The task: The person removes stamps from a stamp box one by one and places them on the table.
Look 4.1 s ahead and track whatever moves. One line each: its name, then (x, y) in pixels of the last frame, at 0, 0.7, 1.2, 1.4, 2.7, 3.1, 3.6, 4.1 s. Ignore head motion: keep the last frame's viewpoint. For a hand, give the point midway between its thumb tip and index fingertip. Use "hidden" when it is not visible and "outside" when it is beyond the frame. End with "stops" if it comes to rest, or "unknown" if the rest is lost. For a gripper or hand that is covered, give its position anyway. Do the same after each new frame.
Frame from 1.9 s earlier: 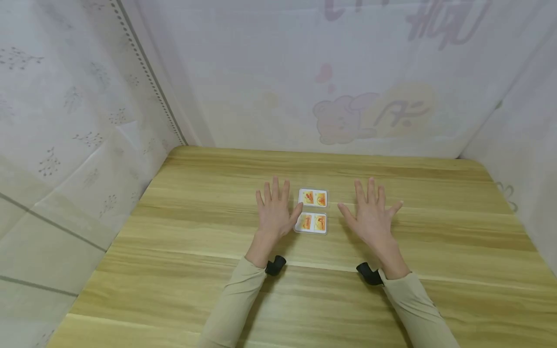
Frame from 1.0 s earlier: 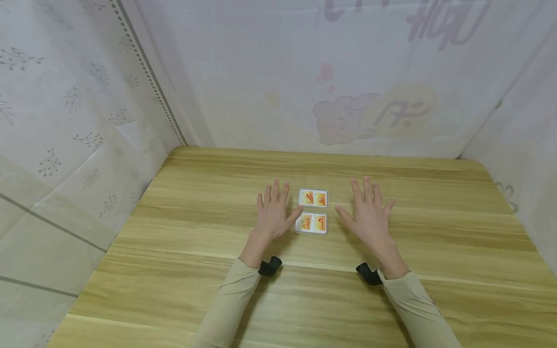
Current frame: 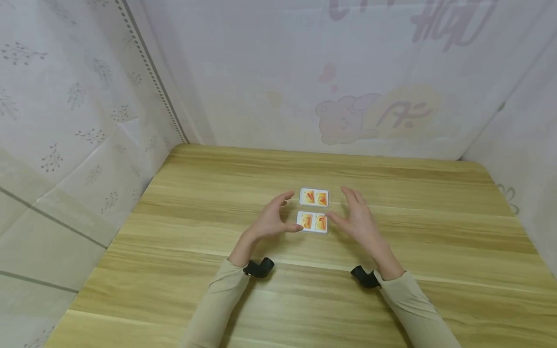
left hand: (291, 211) (292, 215) (293, 219) stops
right hand: (328, 201) (317, 212) (314, 216) (314, 217) (311, 222) stops

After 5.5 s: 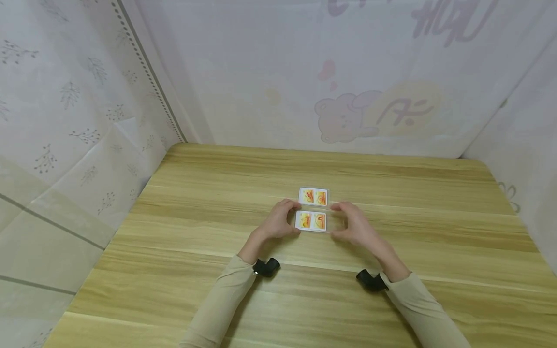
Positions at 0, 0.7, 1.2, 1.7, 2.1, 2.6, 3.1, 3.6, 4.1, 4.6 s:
clear plastic box lid: (325, 219) (339, 220) (350, 221) (359, 222) (364, 225) (374, 225) (383, 226) (386, 228) stops
right hand: (325, 222) (340, 223) (351, 224) (360, 224) (364, 227) (374, 228) (382, 230) (387, 231) (390, 233) (391, 234)

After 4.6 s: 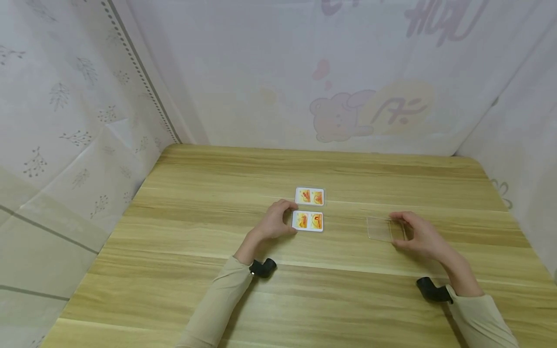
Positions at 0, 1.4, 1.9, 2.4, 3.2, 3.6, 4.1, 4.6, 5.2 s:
right hand: (387, 232) (375, 225) (365, 221) (351, 217) (334, 214) (324, 215) (315, 215) (307, 217) (308, 217)

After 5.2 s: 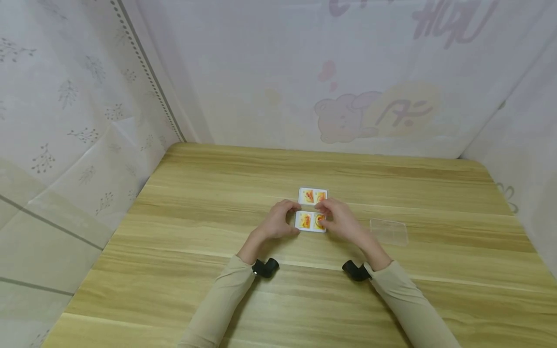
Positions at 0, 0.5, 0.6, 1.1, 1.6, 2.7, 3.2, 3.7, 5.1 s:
yellow and red stamp: (320, 222) (320, 222) (320, 222) (320, 222) (320, 222) (320, 222) (320, 220) (323, 219) (332, 216)
right hand: (311, 217) (314, 218) (314, 219) (315, 219) (314, 219) (316, 219) (317, 218) (319, 215) (329, 211)

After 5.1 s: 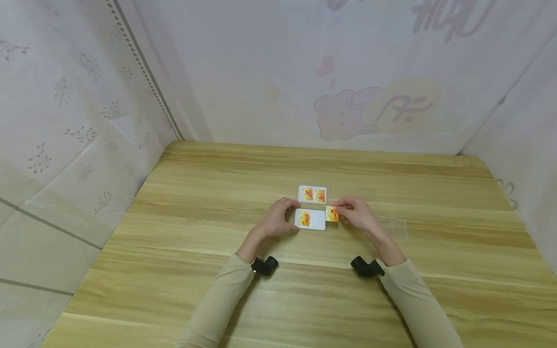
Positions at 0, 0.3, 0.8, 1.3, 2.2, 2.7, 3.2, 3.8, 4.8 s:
yellow and red stamp: (332, 214) (335, 213) (342, 214) (347, 216) (356, 219) stops
right hand: (328, 209) (332, 209) (338, 209) (344, 210) (353, 213) (354, 217) (352, 217) (352, 217) (337, 211)

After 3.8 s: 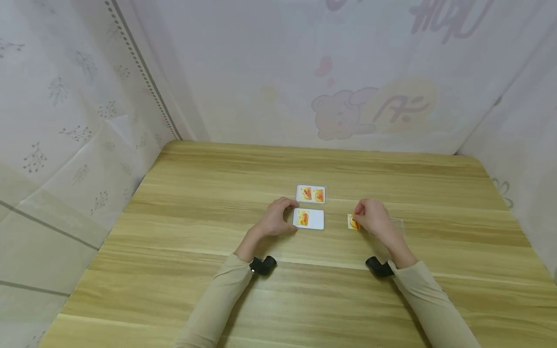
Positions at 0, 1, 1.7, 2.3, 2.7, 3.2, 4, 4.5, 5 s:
right hand: (351, 216) (335, 211) (323, 209) (312, 209) (308, 210) (303, 209) (299, 210) (298, 213) (298, 214)

